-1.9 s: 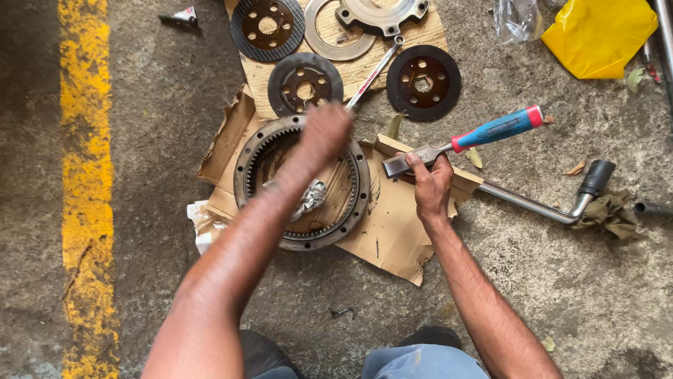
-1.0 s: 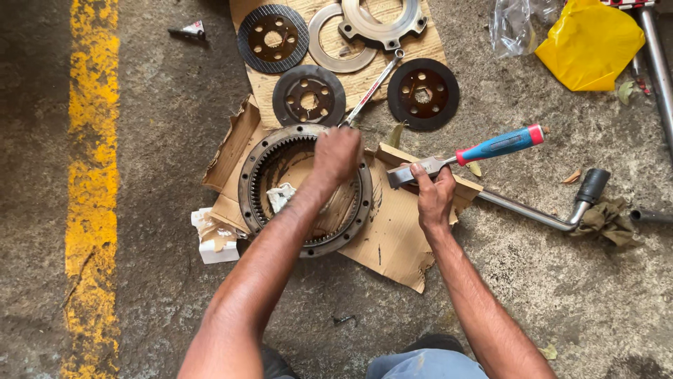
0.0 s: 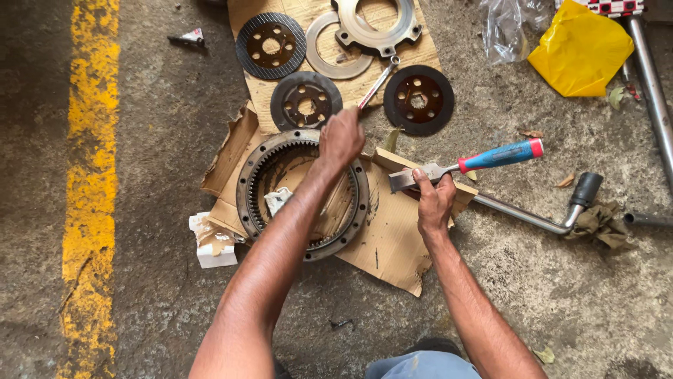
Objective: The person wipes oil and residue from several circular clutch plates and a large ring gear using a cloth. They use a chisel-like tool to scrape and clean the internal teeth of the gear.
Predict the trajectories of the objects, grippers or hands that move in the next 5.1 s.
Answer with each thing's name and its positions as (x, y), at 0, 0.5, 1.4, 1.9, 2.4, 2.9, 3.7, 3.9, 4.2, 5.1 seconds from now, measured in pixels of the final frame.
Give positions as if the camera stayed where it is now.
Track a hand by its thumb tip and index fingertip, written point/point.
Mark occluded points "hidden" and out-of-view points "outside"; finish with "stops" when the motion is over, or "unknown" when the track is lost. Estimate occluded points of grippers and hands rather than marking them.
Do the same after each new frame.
chisel with blue and red handle: (467, 164) (468, 166) (400, 150) (365, 147) (421, 185) (452, 186) (405, 204) (388, 199) (396, 207) (417, 244)
left hand: (359, 119)/(360, 125) (364, 167)/(364, 173) (320, 172)/(326, 168) (319, 214)/(323, 214) (344, 213)/(347, 211) (365, 216)/(373, 208) (327, 252)/(331, 249) (317, 250)/(323, 240) (321, 247)/(324, 241) (333, 246)/(326, 235)
right hand: (418, 171)/(422, 175) (419, 172)/(422, 176) (377, 186)/(383, 186) (361, 186)/(367, 180) (392, 200)/(394, 197) (414, 200)/(416, 200) (373, 227)/(375, 224) (361, 225)/(367, 222) (362, 228)/(367, 226) (375, 244)/(379, 243)

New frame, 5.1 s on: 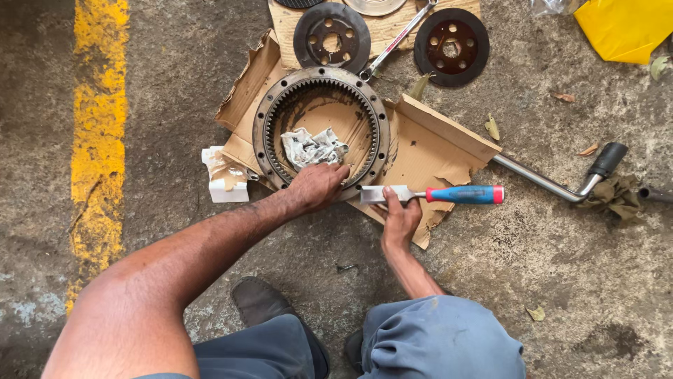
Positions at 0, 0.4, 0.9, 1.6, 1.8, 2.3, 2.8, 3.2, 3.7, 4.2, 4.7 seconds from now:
chisel with blue and red handle: (431, 195) (416, 208) (493, 192) (436, 185) (429, 219) (420, 237) (417, 236) (442, 212) (464, 171) (469, 183) (410, 242)
large steel ring gear: (321, 135) (322, 130) (332, 139) (335, 135) (335, 135) (342, 133) (340, 137) (339, 137) (341, 137) (343, 139) (334, 138)
left hand: (345, 189)/(338, 178) (333, 205)/(334, 181) (364, 198)/(359, 183) (399, 150)/(398, 153) (415, 169)/(405, 165) (388, 195)/(378, 165) (381, 199)/(371, 174) (379, 201)/(372, 179) (378, 200)/(374, 181) (378, 199)/(375, 179) (379, 206)/(368, 180)
right hand: (388, 191)/(392, 190) (381, 192)/(385, 187) (448, 171)/(452, 156) (415, 190)/(414, 189) (411, 188)/(407, 185) (409, 198)/(409, 200) (402, 198)/(403, 201) (411, 192)/(414, 196) (418, 178)/(421, 179) (424, 183)/(432, 187) (397, 204)/(398, 206)

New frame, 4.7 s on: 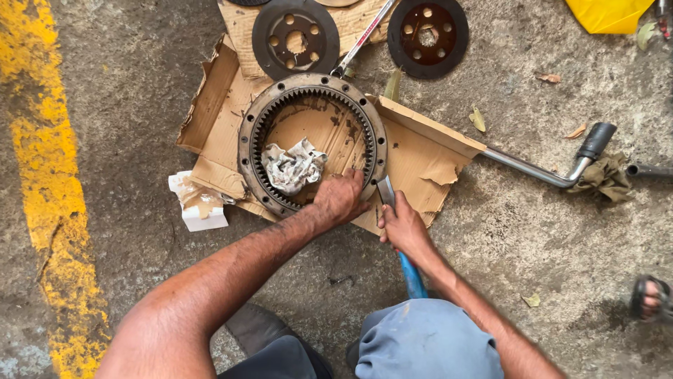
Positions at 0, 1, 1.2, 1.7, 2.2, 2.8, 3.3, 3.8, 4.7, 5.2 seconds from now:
chisel with blue and red handle: (403, 244) (451, 188) (450, 178) (449, 153) (411, 237) (424, 215) (444, 141) (429, 222) (428, 221) (447, 151)
left hand: (368, 207)/(355, 180) (360, 201)/(357, 184) stops
right hand: (386, 206)/(387, 207) (400, 191)/(403, 188) (404, 186)/(404, 185) (406, 173)/(403, 175) (388, 202)/(389, 194) (397, 196)/(394, 192) (402, 168)/(403, 171) (393, 193)/(394, 196) (391, 191)/(394, 193) (399, 172)/(395, 173)

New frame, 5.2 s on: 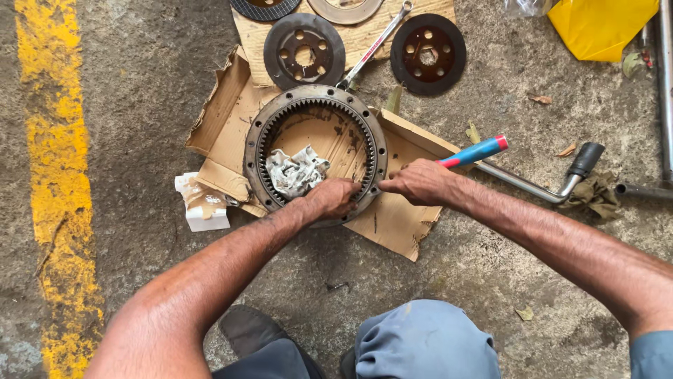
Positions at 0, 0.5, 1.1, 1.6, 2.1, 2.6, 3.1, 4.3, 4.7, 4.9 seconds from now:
chisel with blue and red handle: (442, 165) (425, 217) (440, 180) (419, 238) (418, 228) (437, 235) (445, 234) (424, 236) (430, 225) (437, 227)
left hand: (354, 207)/(356, 194) (357, 206)/(356, 192) (355, 206)/(354, 195) (372, 199)/(356, 189) (372, 198)/(353, 181) (362, 201)/(366, 180) (369, 226)/(396, 210) (359, 230)/(353, 227) (392, 184)/(393, 179) (383, 196)/(382, 185)
right hand: (396, 184)/(391, 185) (392, 200)/(394, 203) (396, 188)/(396, 192) (382, 207)/(380, 209) (385, 204)/(377, 200) (413, 224)/(412, 221) (422, 187)/(419, 190) (412, 189)/(406, 193) (426, 176)/(418, 183) (425, 181)/(421, 184)

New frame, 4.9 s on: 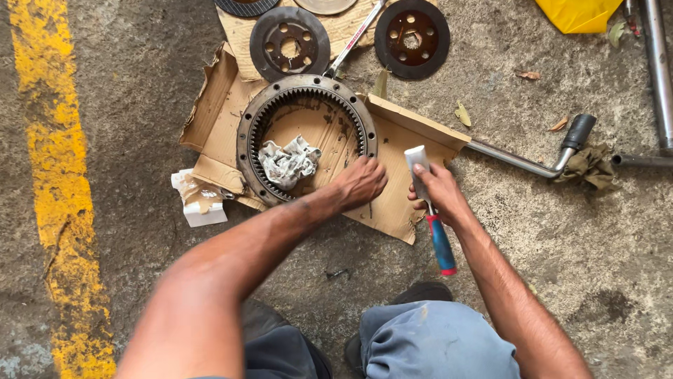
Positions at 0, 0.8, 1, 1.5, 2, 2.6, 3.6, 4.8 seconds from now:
chisel with blue and red handle: (431, 213) (400, 241) (412, 219) (420, 202) (411, 189) (358, 225) (391, 217) (370, 180)
white cleaning cloth: (288, 161) (288, 161) (288, 161) (288, 161) (288, 161) (286, 152) (288, 139) (254, 195)
large steel ring gear: (307, 142) (309, 143) (309, 146) (303, 147) (293, 141) (296, 135) stops
left hand: (377, 186)/(375, 175) (326, 214)/(322, 189) (304, 216)/(308, 197) (305, 195)/(298, 188) (301, 192)/(298, 191) (287, 160)/(286, 160) (293, 130)/(287, 135) (261, 187)/(256, 182)
right hand: (416, 168)/(413, 172) (357, 226)/(357, 223) (378, 205)/(381, 206) (358, 207)/(371, 205) (357, 201)/(365, 198) (310, 217)/(324, 215) (351, 202)/(353, 197) (338, 143)/(339, 146)

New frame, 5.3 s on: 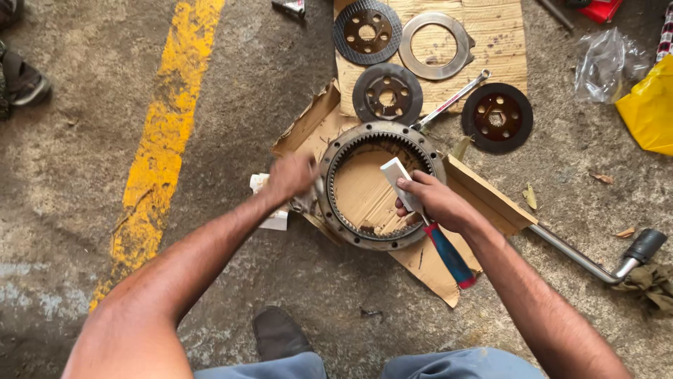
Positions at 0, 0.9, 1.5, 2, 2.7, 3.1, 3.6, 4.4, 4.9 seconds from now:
chisel with blue and red handle: (428, 224) (464, 242) hidden hidden hidden (483, 247) stops
white cleaning cloth: (306, 189) (318, 152) (441, 138) (422, 149) (440, 207) (439, 178) (410, 276) (360, 280) (367, 242)
left hand: (321, 167)/(312, 168) (323, 154)/(315, 155) (389, 158)/(391, 141) (357, 161)/(373, 133) (381, 189)/(391, 176) (399, 197)/(407, 189) (422, 202)/(438, 192) (350, 257)/(364, 235) (362, 218)/(375, 208)
right hand: (400, 186)/(398, 186) (459, 213)/(465, 214) (438, 137)/(445, 123) (431, 165)/(428, 159) (452, 207)/(467, 185) (439, 195)/(434, 183) (422, 263)/(424, 248) (365, 285)/(364, 266) (371, 253)/(364, 244)

